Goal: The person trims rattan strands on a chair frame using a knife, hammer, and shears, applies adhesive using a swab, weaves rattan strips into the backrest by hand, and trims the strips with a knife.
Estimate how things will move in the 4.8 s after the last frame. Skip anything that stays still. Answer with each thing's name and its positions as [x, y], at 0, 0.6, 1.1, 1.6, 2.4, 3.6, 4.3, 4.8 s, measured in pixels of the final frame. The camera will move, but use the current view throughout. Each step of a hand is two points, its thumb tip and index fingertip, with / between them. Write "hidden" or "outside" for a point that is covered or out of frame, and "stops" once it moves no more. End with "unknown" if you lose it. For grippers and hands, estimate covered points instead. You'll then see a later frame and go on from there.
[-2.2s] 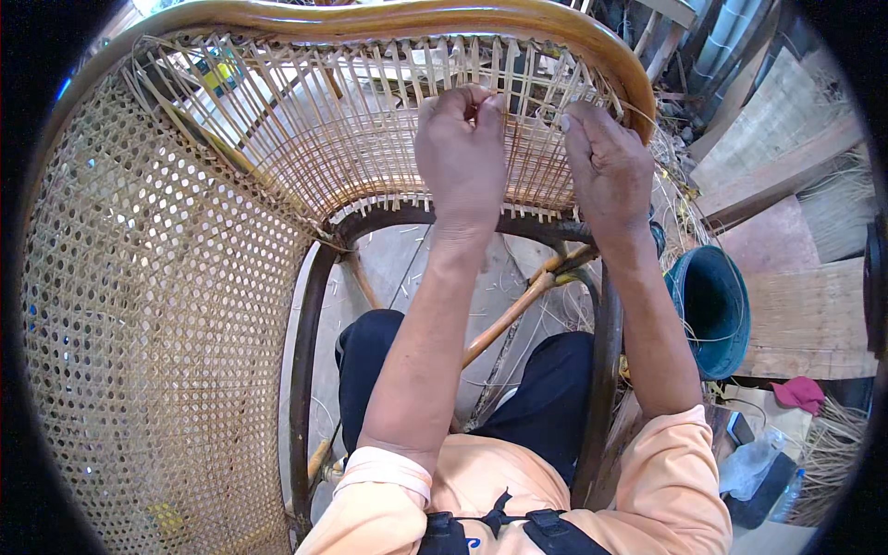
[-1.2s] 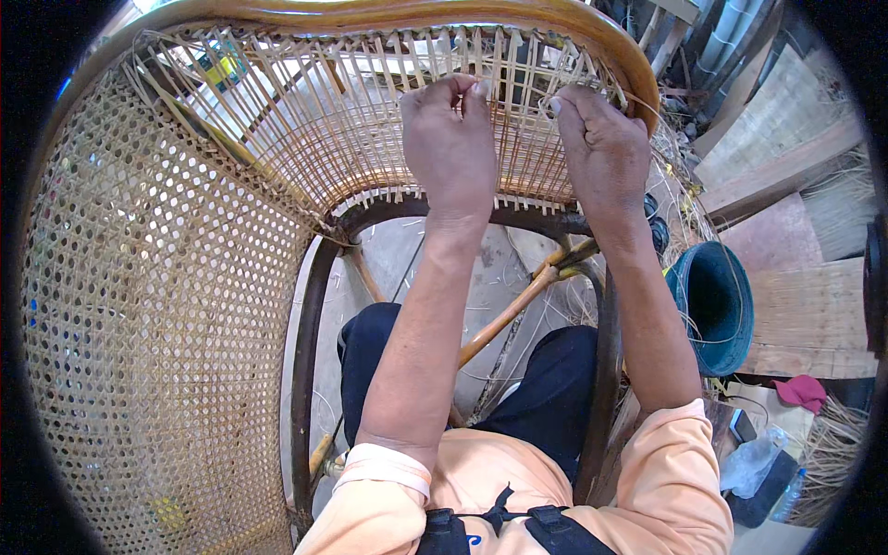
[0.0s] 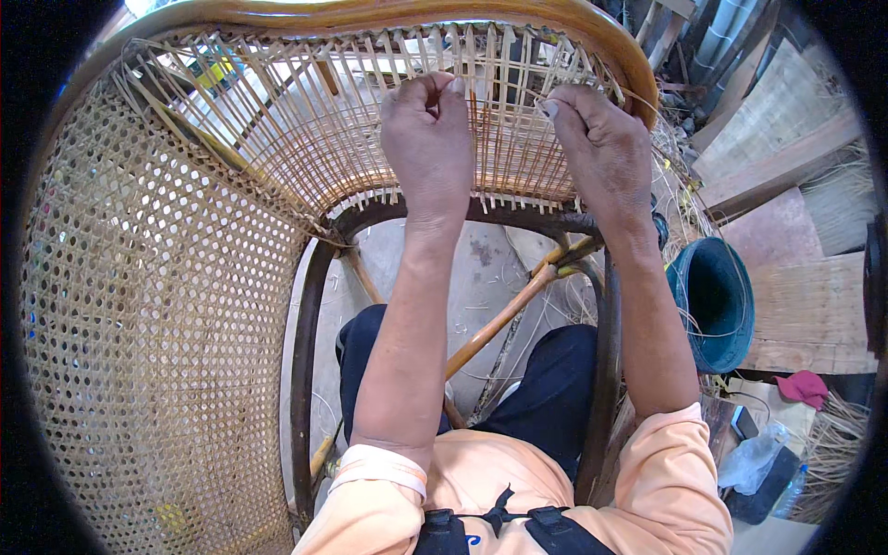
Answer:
thin rattan weaving strand: [511, 105] [504, 102] [524, 106] [509, 145] [428, 127] [500, 92] [474, 92] [617, 127]
left hand: [452, 91]/[448, 85] [442, 94]/[439, 74] [439, 81]/[437, 77] [287, 174]/[282, 164] [421, 287]/[414, 269] [452, 116]/[472, 88] [455, 116]/[478, 90] [537, 152]/[564, 120]
right hand: [556, 109]/[555, 102] [541, 97]/[547, 88] [542, 114]/[550, 98] [555, 149]/[556, 133] [409, 125]/[382, 117] [537, 128]/[520, 93] [519, 142]/[516, 105] [645, 151]/[662, 138]

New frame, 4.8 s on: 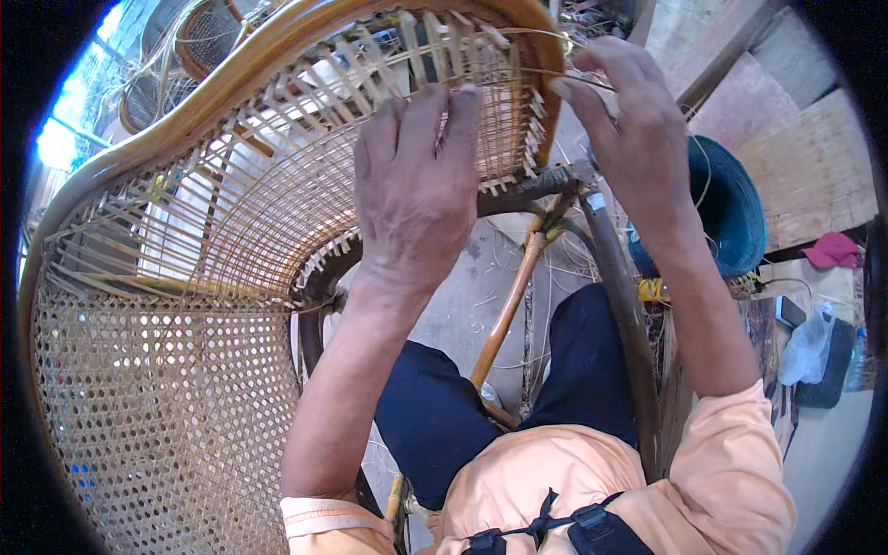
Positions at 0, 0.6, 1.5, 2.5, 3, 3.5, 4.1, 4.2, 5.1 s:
knife with dark handle: hidden hidden hidden [767, 415] [758, 412] [819, 334] [556, 274] [554, 271] [558, 118]
thin rattan weaving strand: [534, 71] [498, 74] [540, 80] hidden hidden [430, 107] [290, 196] [292, 194] [406, 87]
left hand: [448, 146]/[458, 98] [464, 118]/[483, 72] [494, 200]/[500, 151] [493, 318]/[492, 304] [489, 323]/[488, 307] [461, 254]/[464, 247] [235, 219]/[244, 213] [238, 221]/[246, 215] [370, 141]/[375, 108]
right hand: [563, 88]/[576, 64] [559, 73]/[582, 56] [619, 83]/[622, 67] [771, 411]/[771, 409] [761, 413]/[763, 406] [831, 328]/[827, 313] [565, 305]/[557, 274] [567, 305]/[561, 273] [580, 178]/[580, 125]

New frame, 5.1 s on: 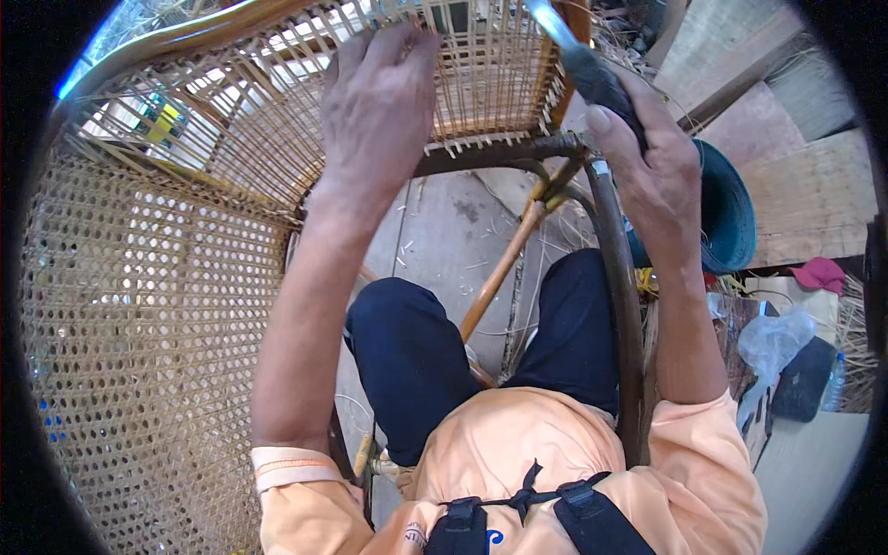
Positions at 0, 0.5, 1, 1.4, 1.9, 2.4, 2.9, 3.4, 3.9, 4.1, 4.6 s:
knife with dark handle: [583, 64] [533, 87] [507, 90] [483, 83] [449, 80] [493, 85] [534, 149] [543, 130] [583, 124] [575, 95] [560, 39]
thin rattan weaving strand: [451, 33] [459, 33] [455, 41] [446, 43] [434, 45] [420, 48] [444, 43] [464, 39] [498, 36] [506, 35] [491, 30]
left hand: [416, 64]/[428, 38] [416, 65]/[441, 34] [414, 75]/[435, 43] [380, 68]/[386, 36] [366, 74]/[381, 52] [387, 100]/[391, 66] [431, 91]/[413, 52] [456, 87]/[433, 47] [474, 84]/[480, 38] [464, 67]/[483, 33] [452, 56]/[477, 26]
right hand: [596, 111]/[599, 77] [541, 112]/[551, 89] [534, 110]/[543, 82] [490, 115]/[498, 88] [486, 103]/[492, 57] [508, 118]/[515, 99] [544, 180]/[550, 157] [557, 161]/[562, 132] [601, 152]/[600, 137] [596, 115]/[595, 107] [572, 70]/[579, 60]

